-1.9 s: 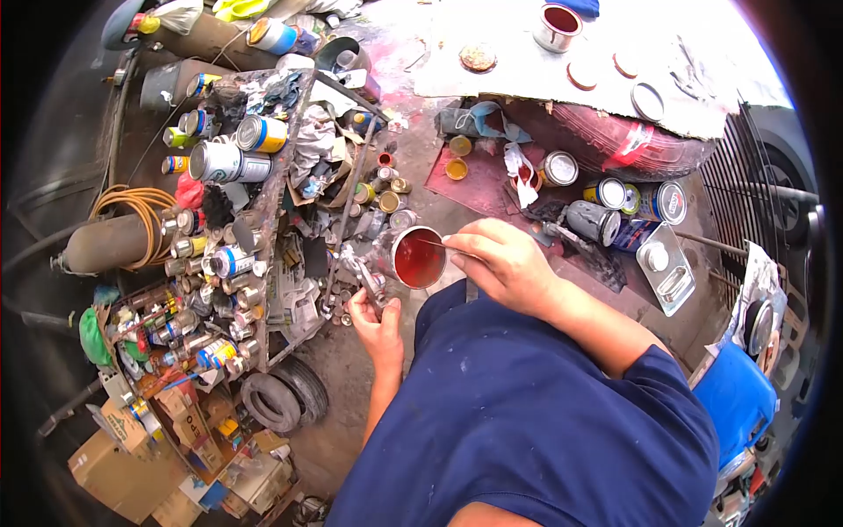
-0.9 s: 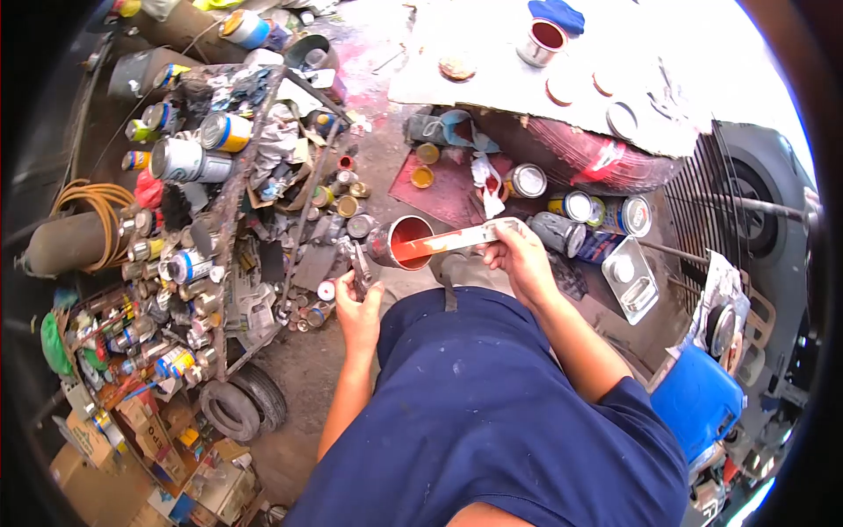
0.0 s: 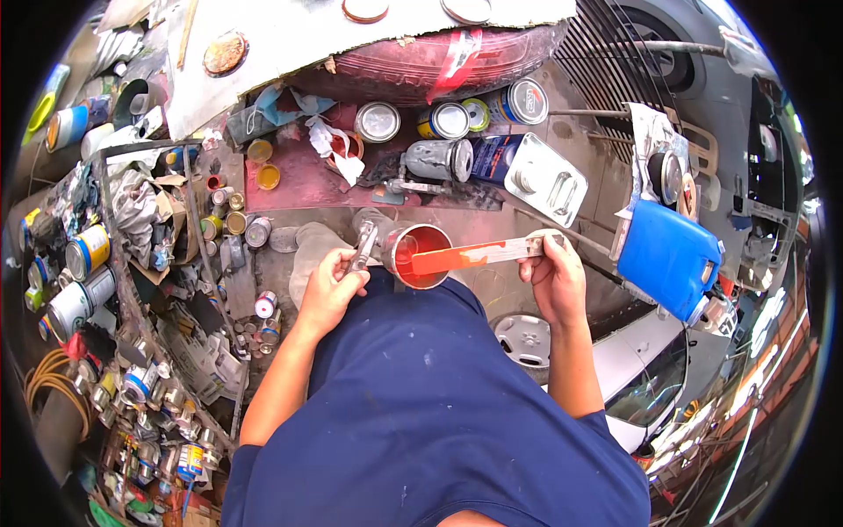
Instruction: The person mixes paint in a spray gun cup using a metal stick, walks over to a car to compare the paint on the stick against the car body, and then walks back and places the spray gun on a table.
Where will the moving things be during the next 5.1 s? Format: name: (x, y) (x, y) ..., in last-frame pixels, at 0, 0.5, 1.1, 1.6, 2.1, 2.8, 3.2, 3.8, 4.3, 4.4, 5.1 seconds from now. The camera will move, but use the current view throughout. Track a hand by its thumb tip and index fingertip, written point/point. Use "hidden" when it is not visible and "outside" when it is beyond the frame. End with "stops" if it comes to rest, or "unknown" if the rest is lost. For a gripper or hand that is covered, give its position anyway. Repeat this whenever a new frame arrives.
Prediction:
metal spray gun with paint cup: (396, 253) (386, 248) (278, 271) (332, 314) (487, 364) (578, 396) (607, 377) (648, 365) (668, 352) (671, 350) (696, 310)
flat metal mixing stick: (479, 254) (464, 252) (371, 361) (396, 419) (527, 447) (586, 439) (615, 409) (654, 387) (675, 374) (676, 370) (701, 325)
left hand: (361, 274)/(363, 259) (353, 277)/(351, 256) (283, 326)/(261, 298) (307, 349)/(287, 329) (454, 385)/(456, 369) (573, 402)/(574, 392) (608, 376)/(608, 369) (651, 363)/(649, 358) (670, 351)/(670, 347) (672, 349)/(672, 345) (697, 310)/(696, 307)
right hand: (551, 237)/(534, 238) (525, 243)/(510, 237) (393, 377)/(387, 357) (402, 425)/(408, 417) (521, 454)/(530, 450) (581, 443)/(585, 441) (613, 411)/(614, 409) (653, 390)/(652, 389) (674, 375)/(674, 374) (675, 372)/(676, 371) (701, 327)/(700, 325)

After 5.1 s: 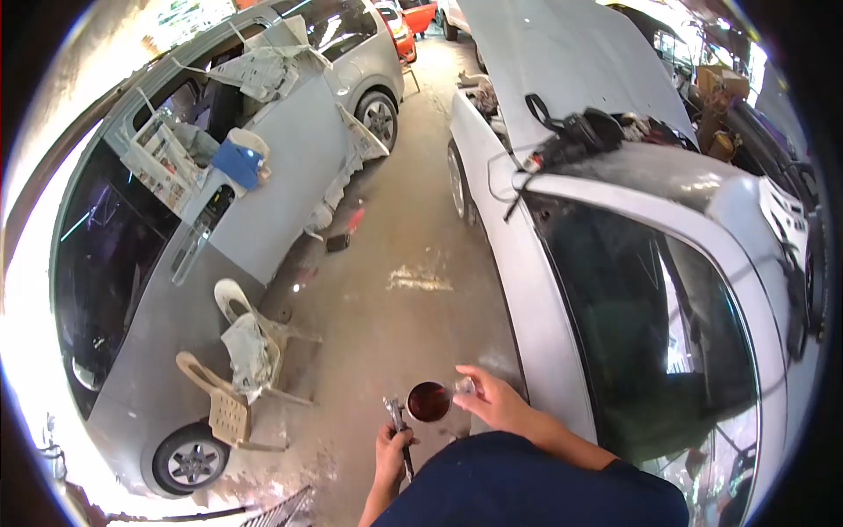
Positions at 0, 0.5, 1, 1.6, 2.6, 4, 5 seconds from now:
metal spray gun with paint cup: (416, 406) (371, 223) (361, 132) (397, 79) (423, 42) (424, 24) (413, 18)
flat metal mixing stick: (456, 389) (393, 216) (378, 127) (411, 79) (433, 41) (432, 24) (417, 12)
left hand: (408, 429)/(405, 423) (366, 237)/(365, 239) (354, 137)/(352, 140) (390, 81)/(389, 84) (418, 42)/(418, 44) (422, 24)/(422, 25) (413, 18)/(412, 19)
right hand: (461, 396)/(462, 370) (434, 213)/(440, 214) (430, 155)/(433, 156) (438, 104)/(441, 106) (454, 84)/(458, 88) (433, 16)/(433, 18) (419, 12)/(418, 12)

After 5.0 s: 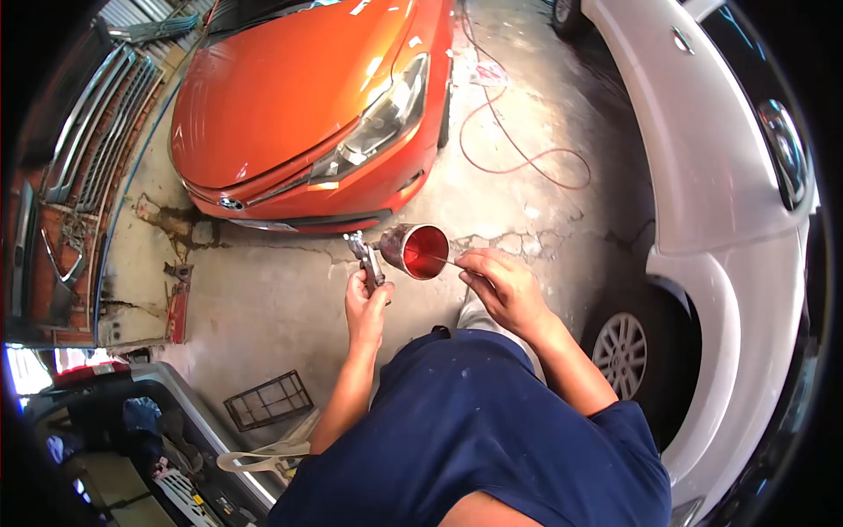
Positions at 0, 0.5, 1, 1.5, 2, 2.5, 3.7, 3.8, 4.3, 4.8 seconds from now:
metal spray gun with paint cup: (398, 252) (364, 122) (339, 116) (337, 112) (337, 111) (336, 109) (316, 92) stops
flat metal mixing stick: (449, 262) (404, 86) (362, 87) (359, 87) (359, 86) (357, 83) (341, 56) (337, 54) (332, 49) (347, 62)
left hand: (389, 285)/(380, 274) (370, 140)/(353, 142) (344, 125)/(343, 130) (341, 119)/(340, 127) (341, 118)/(340, 126) (340, 117)/(338, 125) (316, 104)/(307, 105) (313, 102)/(304, 102) (308, 98)/(299, 98) (315, 101)/(305, 104)
right hand: (464, 277)/(463, 263) (420, 78)/(418, 79) (376, 68)/(375, 75) (374, 65)/(374, 70) (375, 64)/(375, 69) (372, 60)/(371, 66) (347, 57)/(343, 55) (345, 55)/(340, 52) (342, 49)/(339, 46) (355, 58)/(353, 60)

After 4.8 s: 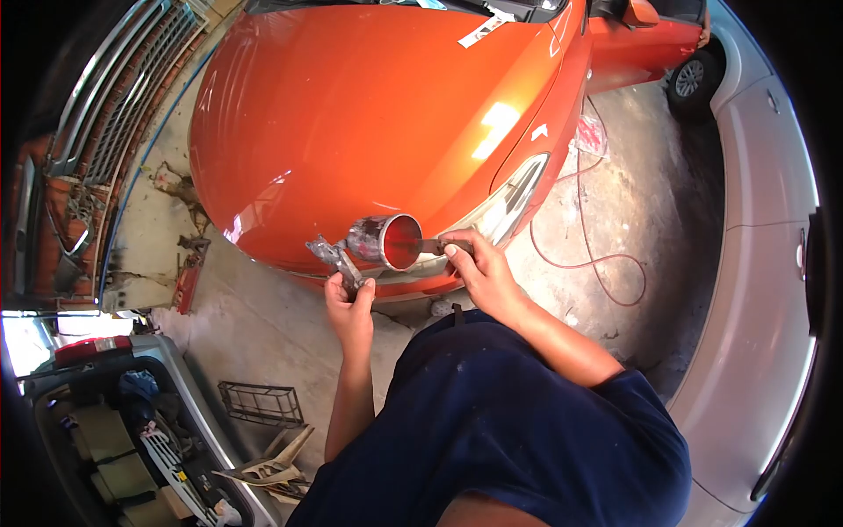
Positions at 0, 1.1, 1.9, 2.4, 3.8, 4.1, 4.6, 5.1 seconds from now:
metal spray gun with paint cup: (370, 246) (389, 238) (403, 242) (417, 242) outside outside outside outside
flat metal mixing stick: (435, 246) (449, 220) (455, 189) (458, 175) (387, 524) outside outside outside
left hand: (368, 281)/(352, 271) (396, 267)/(374, 264) (409, 257)/(404, 264) (427, 253)/(421, 261) outside outside outside outside
right hand: (451, 250)/(447, 239) (467, 211)/(462, 214) (482, 154)/(479, 163) (479, 139)/(477, 147) outside/(368, 526) outside/(365, 525) outside outside

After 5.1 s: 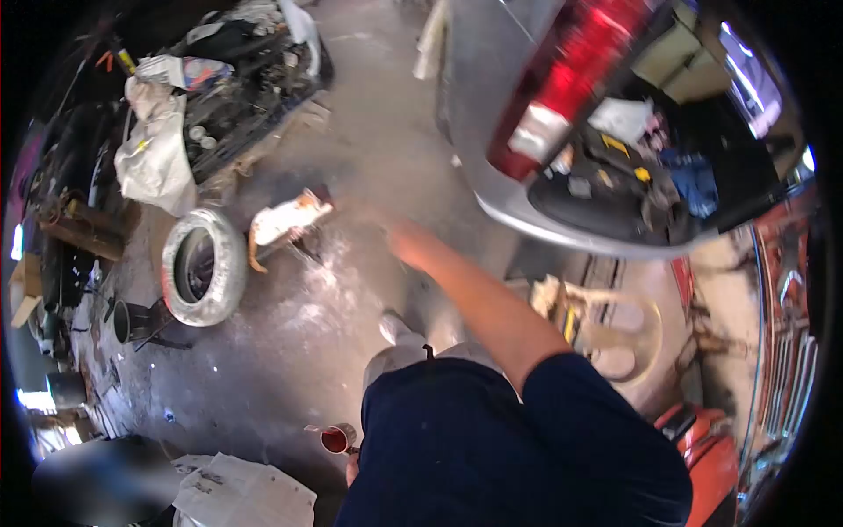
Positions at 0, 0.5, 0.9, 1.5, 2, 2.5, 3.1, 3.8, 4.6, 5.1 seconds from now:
metal spray gun with paint cup: (340, 440) (276, 241) (299, 111) (343, 10) outside outside outside outside outside outside
flat metal mixing stick: (310, 433) (270, 221) (302, 99) (356, 6) outside outside outside outside outside outside
left hand: (363, 455)/(357, 449) (283, 253)/(284, 247) (296, 118)/(300, 119) (336, 11)/(337, 15) outside outside outside outside outside outside
right hand: (400, 247)/(392, 236) (491, 281)/(498, 292) (379, 31)/(382, 36) (426, 57)/(430, 61) outside outside outside outside outside outside

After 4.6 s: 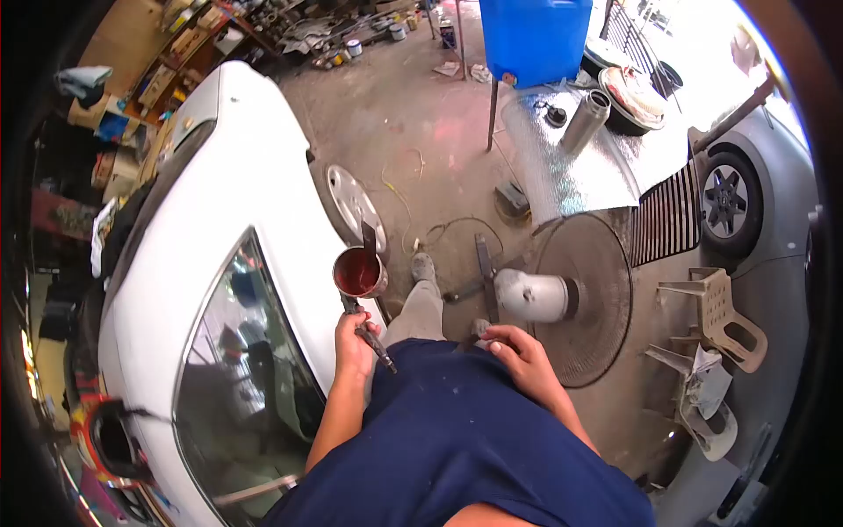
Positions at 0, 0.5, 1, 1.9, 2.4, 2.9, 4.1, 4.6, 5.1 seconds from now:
metal spray gun with paint cup: (358, 282) (316, 129) (341, 38) outside outside outside outside outside outside
flat metal mixing stick: (369, 242) (325, 90) (350, 10) outside outside outside outside outside outside
left hand: (360, 315)/(360, 309) (315, 161)/(319, 162) (339, 59)/(341, 63) outside outside outside outside/(356, 3) (355, 7)/(355, 11) (350, 8)/(350, 12)
right hand: (494, 347)/(489, 334) (374, 140)/(377, 139) (375, 36)/(378, 39) outside outside outside outside outside outside

